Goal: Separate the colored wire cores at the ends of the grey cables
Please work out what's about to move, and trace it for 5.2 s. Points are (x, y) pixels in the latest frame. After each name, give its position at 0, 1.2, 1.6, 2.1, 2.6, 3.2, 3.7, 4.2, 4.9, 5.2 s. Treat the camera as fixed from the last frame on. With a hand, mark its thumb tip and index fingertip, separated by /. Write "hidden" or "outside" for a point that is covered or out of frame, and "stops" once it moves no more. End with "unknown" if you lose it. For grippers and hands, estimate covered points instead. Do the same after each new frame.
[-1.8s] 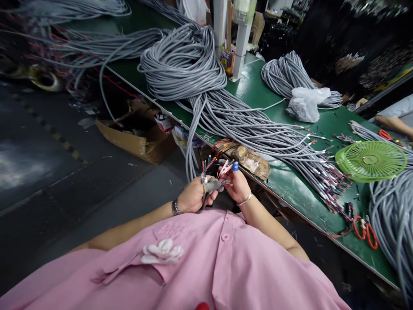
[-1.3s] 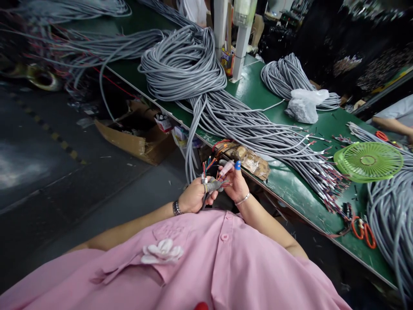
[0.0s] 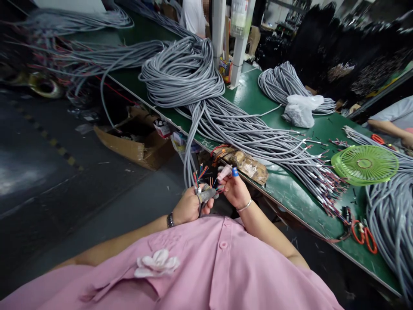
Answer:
left hand: (216, 190)/(212, 195) (214, 190)/(213, 194) (216, 186)/(215, 190) (217, 185)/(215, 190) (215, 193)/(211, 198) (217, 196)/(215, 202) (217, 186)/(216, 190) (217, 187)/(215, 192) (219, 203)/(216, 206) (216, 196)/(214, 201)
right hand: (234, 168)/(223, 173) (236, 169)/(222, 175) (229, 172)/(225, 176) (233, 166)/(223, 170) (229, 179)/(219, 185) (223, 186)/(222, 189) (231, 170)/(224, 177) (233, 166)/(222, 171) (216, 194)/(215, 192) (219, 192)/(218, 188)

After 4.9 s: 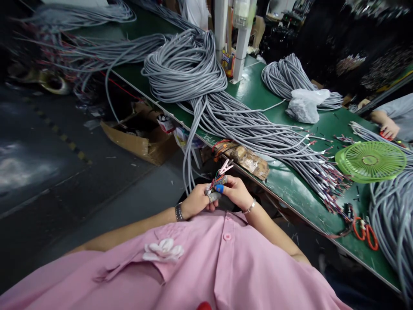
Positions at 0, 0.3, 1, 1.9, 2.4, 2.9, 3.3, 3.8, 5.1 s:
left hand: (220, 196)/(217, 199) (217, 189)/(215, 194) (216, 186)/(214, 193) (215, 181)/(215, 185) (221, 181)/(218, 185) (217, 184)/(216, 188) (217, 180)/(217, 182) (217, 181)/(215, 185) (215, 183)/(212, 187)
right hand: (217, 187)/(216, 185) (220, 185)/(219, 182) (217, 182)/(217, 183) (233, 164)/(223, 170) (234, 159)/(225, 164) (235, 161)/(223, 166) (234, 163)/(224, 168) (237, 161)/(224, 166) (235, 164)/(221, 173)

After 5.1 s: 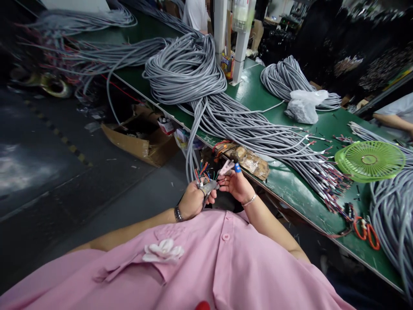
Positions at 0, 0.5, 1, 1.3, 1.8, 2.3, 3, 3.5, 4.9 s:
left hand: (216, 184)/(213, 188) (222, 196)/(219, 200) (217, 188)/(217, 193) (214, 193)/(213, 197) (213, 188)/(214, 191) (211, 184)/(212, 185) (214, 185)/(213, 188) (211, 183)/(212, 182) (220, 182)/(220, 185)
right hand: (236, 164)/(222, 174) (218, 188)/(217, 187) (218, 186)/(220, 184) (210, 186)/(213, 186) (214, 180)/(217, 183) (218, 178)/(221, 183) (218, 183)/(220, 184) (225, 180)/(223, 182) (237, 162)/(227, 167)

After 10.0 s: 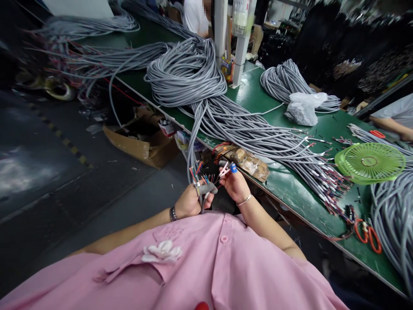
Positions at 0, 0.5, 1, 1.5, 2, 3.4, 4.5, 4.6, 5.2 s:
left hand: (213, 185)/(213, 188) (215, 182)/(215, 186) (216, 182)/(214, 186) (213, 184)/(210, 186) (215, 178)/(211, 181) (211, 180)/(216, 182) (200, 192)/(199, 185) (200, 195)/(199, 187) (201, 197)/(199, 190)
right hand: (233, 164)/(223, 167) (234, 165)/(223, 168) (235, 164)/(225, 167) (232, 166)/(225, 169) (234, 164)/(226, 169) (233, 177)/(229, 177) (253, 180)/(254, 180) (252, 181)/(253, 181) (250, 183)/(250, 180)

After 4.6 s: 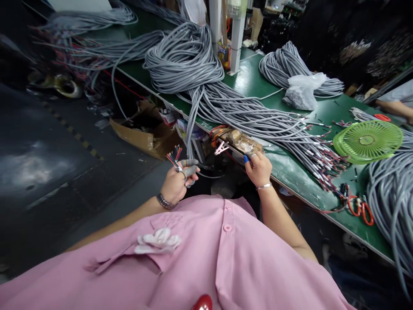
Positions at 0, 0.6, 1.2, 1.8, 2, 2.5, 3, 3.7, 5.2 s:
bunch of grey cables with colored wire ends: (189, 145) (190, 147) (191, 142) (186, 143) (187, 144) (188, 144) (187, 136) (187, 144) (189, 140)
left hand: (197, 168)/(196, 163) (197, 170)/(196, 165) (187, 164)/(204, 167) (216, 170)/(213, 176) (219, 172)/(220, 171) (212, 172)/(217, 163) (192, 155)/(204, 168) (206, 177)/(204, 186) (212, 166)/(210, 171)
right hand: (246, 158)/(248, 159) (244, 160)/(246, 159) (245, 159)/(246, 158) (216, 170)/(214, 161) (209, 168)/(209, 166) (209, 166)/(207, 167) (215, 165)/(217, 166) (220, 165)/(220, 166) (212, 158)/(216, 160)

